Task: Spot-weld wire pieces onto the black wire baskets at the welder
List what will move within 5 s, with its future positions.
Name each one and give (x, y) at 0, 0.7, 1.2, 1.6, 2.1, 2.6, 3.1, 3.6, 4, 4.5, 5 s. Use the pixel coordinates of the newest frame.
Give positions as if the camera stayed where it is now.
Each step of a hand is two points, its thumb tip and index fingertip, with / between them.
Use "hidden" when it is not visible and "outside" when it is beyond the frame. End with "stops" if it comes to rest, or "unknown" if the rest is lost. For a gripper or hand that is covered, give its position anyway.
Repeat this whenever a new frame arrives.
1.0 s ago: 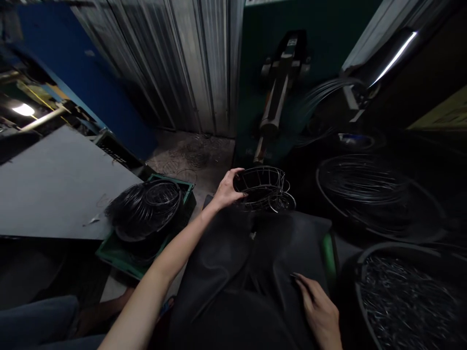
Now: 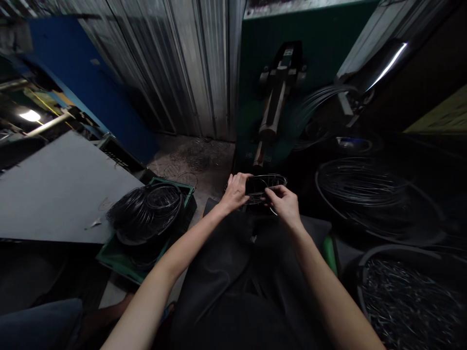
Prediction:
black wire basket: (263, 188) (262, 187) (262, 210) (257, 211) (259, 210) (258, 209) (259, 181) (260, 174) (260, 172) stops
small wire piece: (265, 191) (260, 187) (262, 207) (261, 207) (261, 207) (260, 207) hidden hidden hidden hidden hidden
left hand: (245, 193)/(252, 178) (246, 192)/(252, 178) (249, 216)/(251, 190) (245, 195)/(250, 195) (253, 218)/(255, 193) (244, 212)/(254, 195) (242, 186)/(252, 172) (243, 180)/(252, 167) (243, 179)/(252, 166) (246, 177)/(252, 164) (246, 175)/(252, 163)
right hand: (265, 187)/(268, 190) (261, 185)/(262, 187) (260, 206)/(262, 208) (259, 207)/(262, 209) (262, 206)/(264, 209) (259, 206)/(262, 211) (258, 181)/(260, 186) (260, 175)/(261, 178) (260, 174)/(261, 176) stops

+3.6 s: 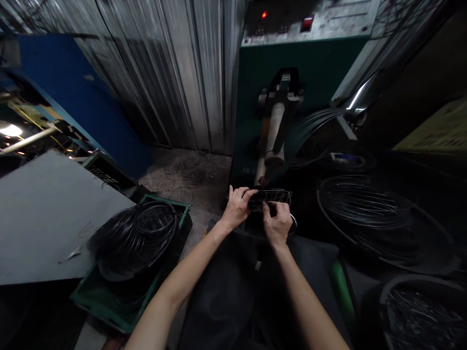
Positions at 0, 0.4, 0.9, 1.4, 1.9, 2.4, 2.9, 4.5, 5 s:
black wire basket: (266, 199) (265, 197) (266, 195) (265, 194) (266, 194) (265, 194) (269, 195) (265, 254) (265, 253)
left hand: (246, 205)/(255, 191) (246, 204)/(256, 190) (249, 200)/(255, 188) (249, 199)/(255, 186) (248, 199)/(255, 186) (247, 199)/(256, 186) (247, 200)/(255, 186) (246, 262)/(238, 227) (243, 262)/(239, 229)
right hand: (266, 202)/(267, 204) (266, 200)/(267, 201) (265, 198)/(266, 200) (264, 197)/(265, 199) (265, 199)/(265, 199) (265, 199)/(265, 200) (280, 217)/(284, 212) unknown

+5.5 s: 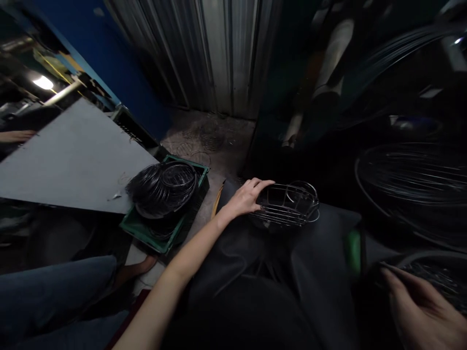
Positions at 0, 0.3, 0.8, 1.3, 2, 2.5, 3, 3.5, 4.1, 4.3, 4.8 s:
black wire basket: (283, 205) (286, 204) (294, 187) (291, 169) (287, 168) (295, 156) (297, 152) (292, 151) (292, 150) (291, 154) (287, 151)
small wire piece: (380, 265) (328, 246) (304, 205) (294, 173) (287, 169) hidden hidden hidden hidden hidden hidden
left hand: (262, 208)/(273, 183) (267, 208)/(272, 182) (273, 192)/(280, 173) (277, 176)/(283, 158) (276, 176)/(280, 157) (281, 167)/(285, 149) (282, 163)/(288, 148) (282, 161)/(287, 146) (282, 159)/(284, 143) (287, 165)/(287, 149) (284, 160)/(283, 144)
right hand: (381, 269)/(381, 263) (328, 249)/(328, 248) (305, 206)/(304, 206) (295, 172)/(296, 177) (290, 168)/(288, 171) (295, 161)/(293, 163) (295, 156)/(293, 159) (294, 155)/(293, 157) (294, 154)/(293, 156) (294, 160)/(296, 160) (292, 156)/(292, 158)

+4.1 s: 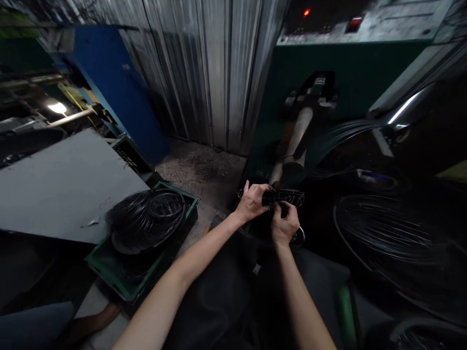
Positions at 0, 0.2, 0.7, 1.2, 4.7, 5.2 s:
black wire basket: (276, 197) (275, 200) (271, 198) (279, 206) (263, 247) (263, 264)
left hand: (268, 204)/(269, 190) (272, 210)/(272, 195) (270, 205)/(268, 190) (265, 213)/(266, 196) (251, 248)/(260, 222) (232, 261)/(232, 220)
right hand: (277, 202)/(278, 202) (278, 207)/(280, 207) (275, 203)/(276, 204) (335, 254)/(340, 252) outside (313, 334)/(307, 325)

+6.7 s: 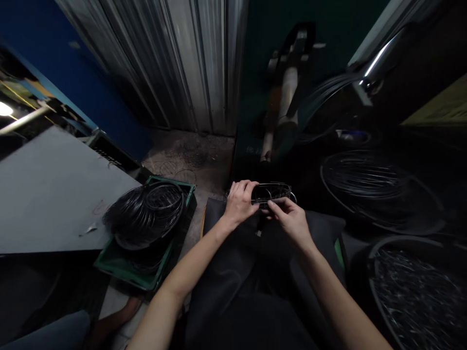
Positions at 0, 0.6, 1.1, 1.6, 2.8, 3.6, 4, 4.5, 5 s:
black wire basket: (267, 194) (268, 181) (271, 177) (272, 170) (271, 162) (272, 163) (269, 165) (271, 165) (275, 177)
small wire piece: (269, 200) (269, 183) (271, 181) hidden hidden hidden hidden hidden hidden
left hand: (256, 201)/(258, 185) (260, 189)/(261, 174) (260, 185)/(263, 171) (262, 178)/(263, 165) (262, 171)/(264, 159) (263, 172)/(264, 159) (263, 173)/(264, 159) (264, 173)/(265, 160) (269, 182)/(262, 161)
right hand: (268, 201)/(270, 203) (268, 181)/(269, 188) (271, 180)/(270, 186) (272, 174)/(269, 179) (271, 167)/(269, 171) (272, 169)/(268, 170) (269, 171)/(268, 172) (271, 172)/(270, 171) (298, 181)/(297, 181)

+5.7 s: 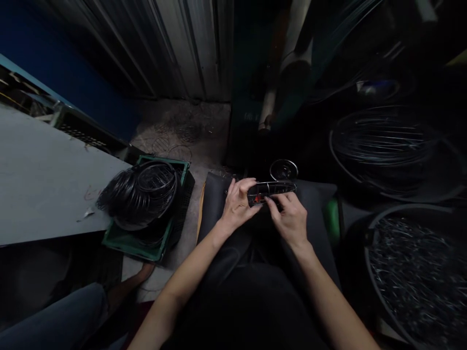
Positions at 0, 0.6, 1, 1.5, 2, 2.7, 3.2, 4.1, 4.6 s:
black wire basket: (266, 193) (265, 195) (266, 189) (271, 205) (257, 208) (264, 203) (266, 184) (262, 146) (260, 150)
left hand: (260, 204)/(254, 184) (258, 212)/(256, 183) (248, 194)/(247, 168) (261, 203)/(264, 172) (233, 208)/(229, 178) (244, 205)/(241, 179) (240, 188)/(232, 164) (242, 153)/(237, 131) (244, 154)/(243, 127)
right hand: (268, 197)/(267, 198) (268, 195)/(267, 199) (293, 196)/(291, 187) (354, 238)/(354, 229) (344, 238)/(352, 228) (374, 268)/(377, 268) (380, 243)/(377, 240) (293, 126)/(286, 131) (292, 124)/(287, 134)

